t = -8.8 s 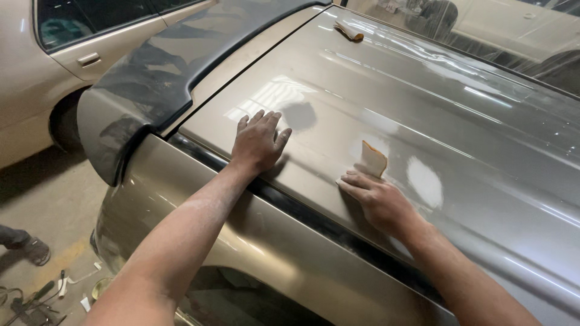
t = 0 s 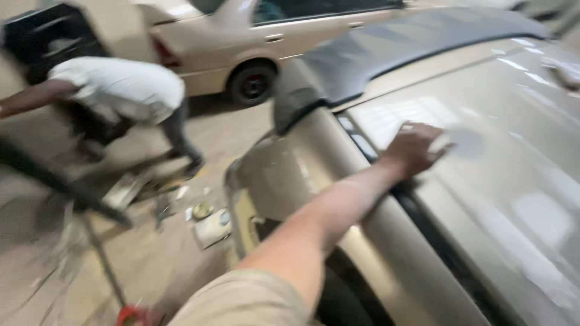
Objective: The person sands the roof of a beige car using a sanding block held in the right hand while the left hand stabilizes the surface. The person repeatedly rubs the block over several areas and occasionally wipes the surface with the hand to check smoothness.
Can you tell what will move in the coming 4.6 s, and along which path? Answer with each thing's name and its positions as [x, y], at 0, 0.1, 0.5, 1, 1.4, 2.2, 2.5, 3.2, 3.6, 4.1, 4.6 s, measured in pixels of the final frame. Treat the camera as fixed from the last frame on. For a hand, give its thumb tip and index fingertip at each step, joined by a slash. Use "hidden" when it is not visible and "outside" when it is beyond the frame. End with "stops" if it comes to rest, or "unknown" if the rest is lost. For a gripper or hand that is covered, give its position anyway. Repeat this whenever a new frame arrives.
left hand: [458, 144]/[448, 129] [451, 153]/[445, 134] outside/[524, 266] outside outside/[575, 292] [534, 315]/[569, 284] [497, 292]/[536, 267] [525, 314]/[569, 289] [505, 303]/[546, 279] outside [501, 292]/[538, 269]

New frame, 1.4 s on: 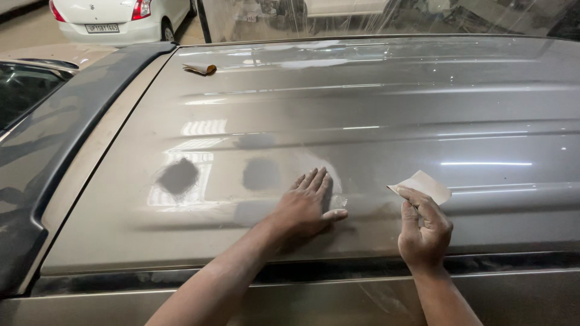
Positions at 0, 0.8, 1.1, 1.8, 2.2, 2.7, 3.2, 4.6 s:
folded sandpaper sheet: [422, 187] [421, 189] [417, 188] [416, 190] [412, 188] [417, 191] [386, 169] [358, 145]
left hand: [346, 213]/[325, 172] [329, 206]/[323, 168] [306, 219]/[306, 178] [326, 211]/[325, 171] [314, 220]/[315, 179] [341, 206]/[339, 167] [306, 219]/[307, 180] [283, 156]/[264, 138]
right hand: [408, 201]/[402, 191] [406, 202]/[399, 192] [402, 201]/[396, 193] [401, 203]/[396, 193] [399, 203]/[391, 194] [402, 204]/[395, 195] [357, 192]/[352, 178] [340, 166]/[336, 154]

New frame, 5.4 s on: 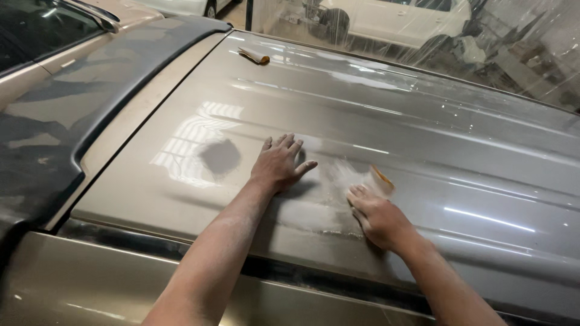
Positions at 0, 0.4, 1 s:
folded sandpaper sheet: [375, 184] [384, 193] [392, 182]
right hand: [357, 208]/[349, 193] [364, 221]/[354, 201] [370, 201]/[365, 187]

